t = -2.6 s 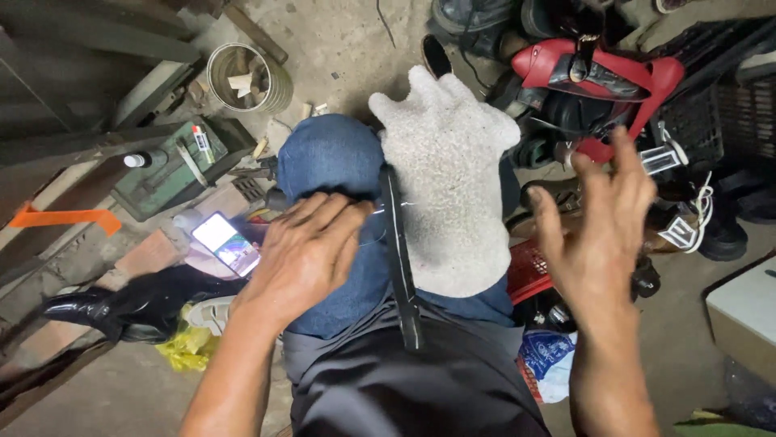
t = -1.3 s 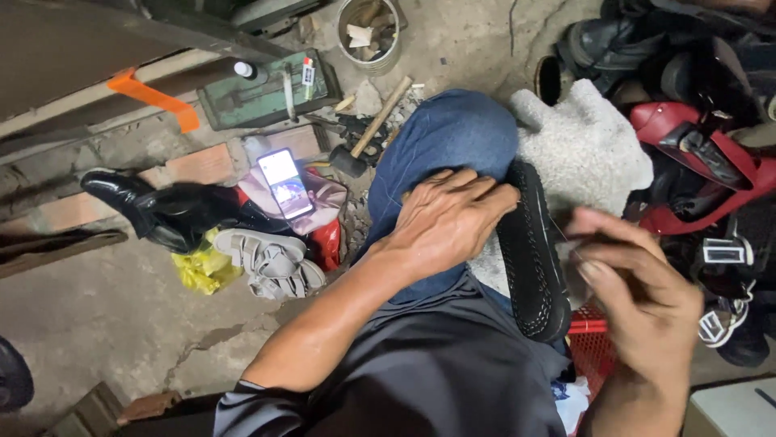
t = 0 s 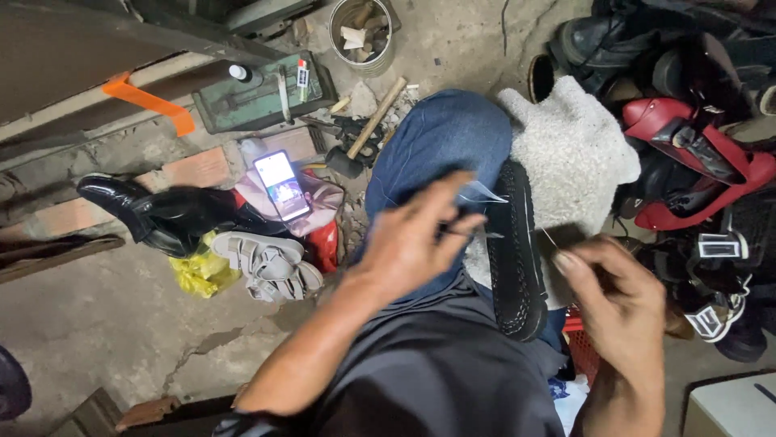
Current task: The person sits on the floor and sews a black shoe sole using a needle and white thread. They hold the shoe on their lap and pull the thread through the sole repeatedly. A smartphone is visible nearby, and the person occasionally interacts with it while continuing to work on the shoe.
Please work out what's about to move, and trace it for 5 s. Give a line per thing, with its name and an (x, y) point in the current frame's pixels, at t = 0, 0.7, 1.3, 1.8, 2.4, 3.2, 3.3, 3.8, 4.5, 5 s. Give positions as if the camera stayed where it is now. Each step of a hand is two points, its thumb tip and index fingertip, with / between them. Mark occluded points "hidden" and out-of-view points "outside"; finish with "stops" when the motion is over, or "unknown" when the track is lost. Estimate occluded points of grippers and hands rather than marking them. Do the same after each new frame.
black shoe sole with white stitching: (515, 251) (567, 248) (566, 250) (565, 251) (565, 250) (565, 247) (565, 247) (554, 241) (559, 240) (562, 242)
sewing awl needle: (458, 204) (479, 245) (521, 238) (510, 234) (506, 238) (523, 262) (527, 260) (498, 238) (504, 232) (508, 205)
white thread: (487, 197) (507, 191) (428, 215) (428, 216) (426, 216) (518, 202) (518, 202) (519, 209) (522, 205) (540, 203)
left hand: (474, 218)/(469, 180) (506, 246)/(518, 221) (520, 234)/(523, 229) (528, 236)/(528, 237) (529, 241)/(527, 247) (527, 268)/(526, 264) (526, 266)/(518, 261) (511, 228)/(497, 231) (519, 222)/(501, 223) (530, 197)/(515, 199)
right hand: (563, 261)/(560, 273) (561, 288)/(586, 230) (565, 296)/(585, 241) (560, 300)/(563, 275) (564, 294)/(566, 268) (570, 289)/(565, 266) (568, 289)/(564, 268) (565, 289)/(567, 271) (572, 287)/(565, 267) (564, 290)/(560, 282)

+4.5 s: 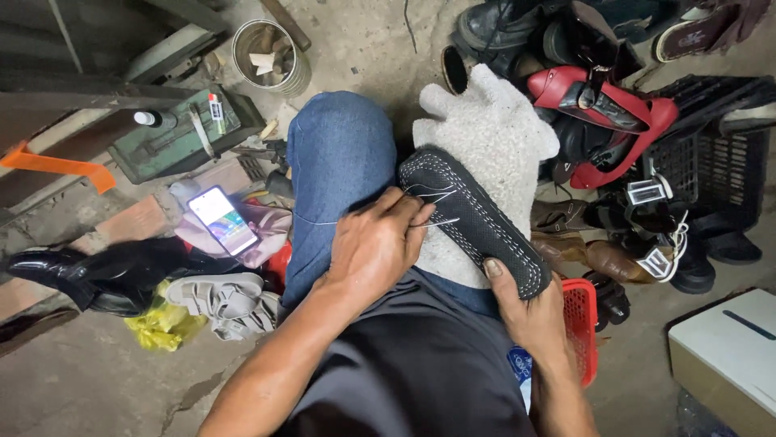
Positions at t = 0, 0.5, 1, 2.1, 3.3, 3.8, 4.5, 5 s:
black shoe sole with white stitching: (475, 221) (481, 222) (481, 219) (438, 231) (448, 231) (460, 230) (520, 210) (530, 212)
sewing awl needle: (420, 225) (412, 198) (444, 216) hidden (436, 238) (449, 240) (453, 207) (462, 201)
white thread: (430, 195) (440, 191) (443, 191) (371, 212) (342, 222) (347, 222) (365, 214) (374, 209)
left hand: (429, 213)/(416, 217) (430, 187)/(416, 192) (433, 212)/(442, 175) (256, 280)/(256, 277) (419, 234)/(420, 223) (433, 234)/(434, 224) (435, 240)/(445, 194) (432, 242)/(450, 194)
right hand: (493, 263)/(489, 244) (489, 267)/(488, 260) (493, 262)/(491, 239) (579, 206)/(609, 178) (460, 324)/(472, 247) (448, 284)/(471, 236) (565, 255)/(564, 235) (547, 243)/(563, 218)

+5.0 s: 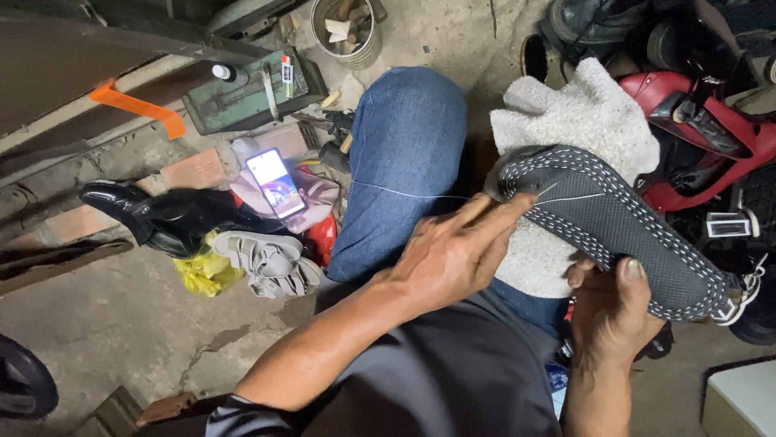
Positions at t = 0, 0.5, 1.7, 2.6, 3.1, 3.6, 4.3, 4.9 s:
black shoe sole with white stitching: (614, 227) (615, 230) (615, 236) (620, 242) (571, 260) (512, 242) (502, 243) (497, 249)
sewing awl needle: (541, 203) (534, 204) (547, 220) (536, 219) hidden hidden hidden hidden
white thread: (443, 197) (437, 197) (486, 199) (478, 196) (532, 230) (577, 257) (535, 236) (522, 219)
left hand: (498, 240)/(530, 193) (493, 239)/(522, 195) (540, 246)/(584, 219) (518, 252)/(570, 221) (516, 237)/(557, 212) (463, 216)/(483, 201) (472, 211)/(476, 207) (487, 222)/(466, 214)
right hand: (624, 263)/(646, 239) (635, 270)/(619, 248) (618, 266)/(634, 256) (615, 273)/(589, 276) (551, 287)/(587, 256) (603, 255)/(607, 227) (574, 261)/(568, 248) (530, 242)/(533, 205)

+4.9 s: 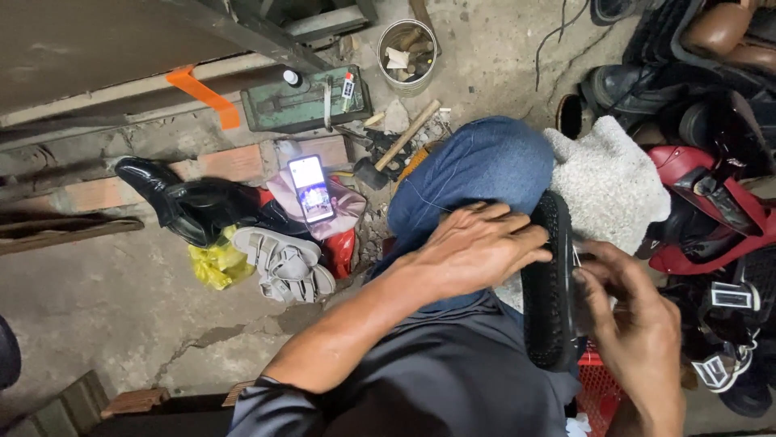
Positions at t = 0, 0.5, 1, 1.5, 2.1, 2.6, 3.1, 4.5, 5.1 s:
black shoe sole with white stitching: (549, 282) (542, 277) (544, 278) (572, 275) (538, 274) (549, 278) (575, 281) (561, 278) (595, 274)
sewing awl needle: hidden (435, 228) (470, 235) (513, 362) (517, 248) (536, 245) (534, 235) (515, 274) (551, 284)
white thread: (575, 257) (486, 231) (522, 233) (509, 239) (528, 225) (543, 227) (566, 230) (603, 284) (473, 226)
left hand: (547, 255)/(523, 245) (479, 247)/(424, 234) (493, 241)/(480, 245) (545, 339)/(496, 344) (528, 236)/(512, 237) (537, 237)/(541, 233) (540, 249)/(536, 245) (536, 263)/(551, 251) (568, 267)/(583, 254)
right hand: (581, 280)/(587, 246) (575, 283)/(591, 251) (627, 410)/(625, 375) (570, 336)/(585, 279) (695, 318)/(706, 313) (573, 264)/(578, 251) (571, 338)/(607, 274) (695, 364)/(661, 336) (618, 326)/(595, 313)

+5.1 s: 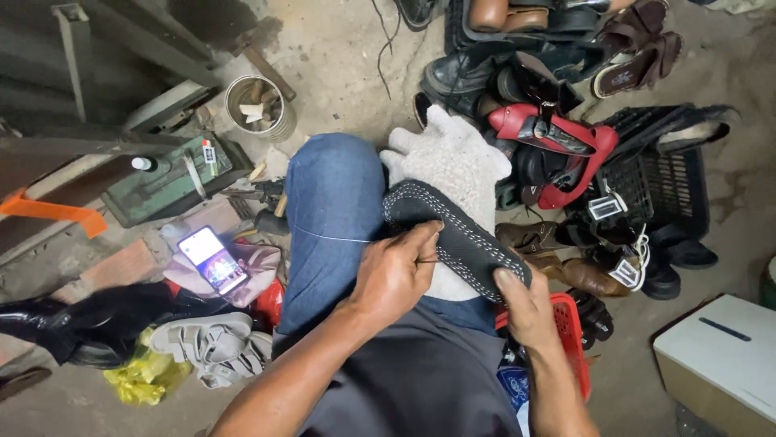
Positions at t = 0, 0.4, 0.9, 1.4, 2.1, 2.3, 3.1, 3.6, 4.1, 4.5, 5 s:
black shoe sole with white stitching: (458, 237) (467, 228) (469, 226) (470, 229) (405, 250) (416, 250) (400, 253) (409, 255) (438, 246) (447, 241) (449, 240)
sewing awl needle: (424, 261) (401, 226) (422, 222) (416, 220) (394, 216) (401, 217) (312, 235) (330, 257) (386, 268) (367, 227) (401, 236)
white thread: (339, 238) (420, 213) (355, 228) (348, 227) (381, 233) (428, 214) (370, 225) (386, 226) (397, 227) (410, 214) (421, 220)
left hand: (430, 241)/(439, 225) (393, 242)/(405, 223) (419, 245)/(440, 233) (410, 246)/(440, 230) (369, 229)/(391, 213) (397, 224)/(396, 220) (360, 253)/(313, 250) (358, 253)/(337, 269) (403, 270)/(396, 279) (383, 212)/(380, 213) (408, 241)/(414, 238)
right hand: (494, 273)/(478, 269) (504, 253)/(494, 264) (504, 254)/(497, 269) (486, 267)/(485, 244) (491, 219)/(504, 216) (433, 231)/(442, 216) (446, 234)/(443, 205) (498, 317)/(486, 318) (449, 288)/(451, 232) (471, 277)/(475, 294) (474, 276)/(479, 297)

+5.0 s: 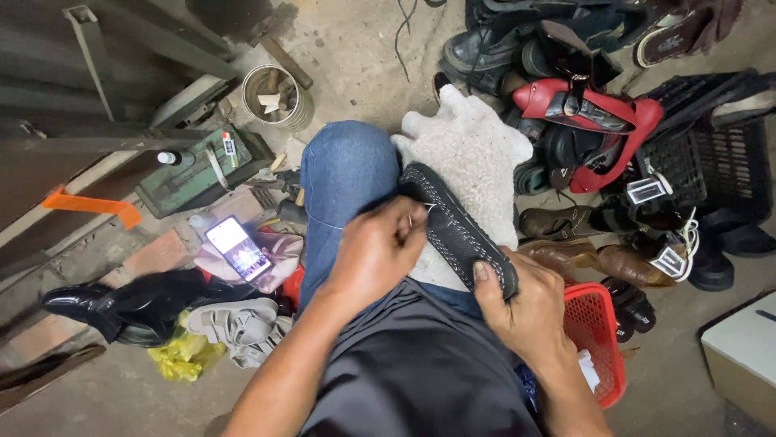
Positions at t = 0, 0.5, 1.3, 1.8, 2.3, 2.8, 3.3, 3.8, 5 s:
black shoe sole with white stitching: (458, 229) (416, 247) (431, 244) (449, 243) (476, 228) (483, 222) (487, 220) stops
sewing awl needle: (407, 226) (192, 279) (381, 253) (409, 254) hidden hidden hidden hidden hidden
white thread: (428, 209) (340, 232) (455, 240) (335, 239) (383, 242) (390, 245) (393, 245) (396, 243) (393, 239)
left hand: (415, 230)/(421, 228) (202, 285)/(199, 281) (404, 250)/(416, 227) (426, 241)/(432, 227) (288, 228)/(295, 223) (242, 256)/(197, 253) (214, 252)/(210, 258) (236, 251)/(205, 249) (214, 255)/(211, 250)
right hand: (484, 267)/(491, 289) (559, 206)/(579, 188) (540, 289)/(518, 271) (487, 320)/(486, 261) (499, 259)/(497, 249) (512, 252)/(512, 250) (520, 250)/(518, 248) (523, 251)/(523, 252) (525, 249)/(524, 251)

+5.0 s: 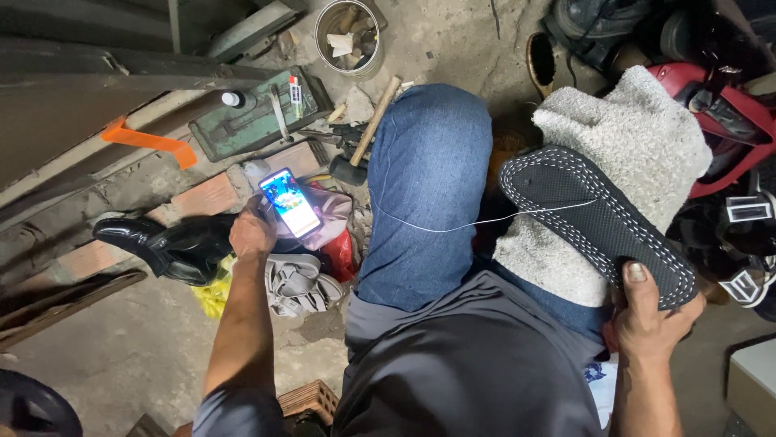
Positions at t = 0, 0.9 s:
left hand: (268, 205)/(263, 198) (372, 218)/(379, 195)

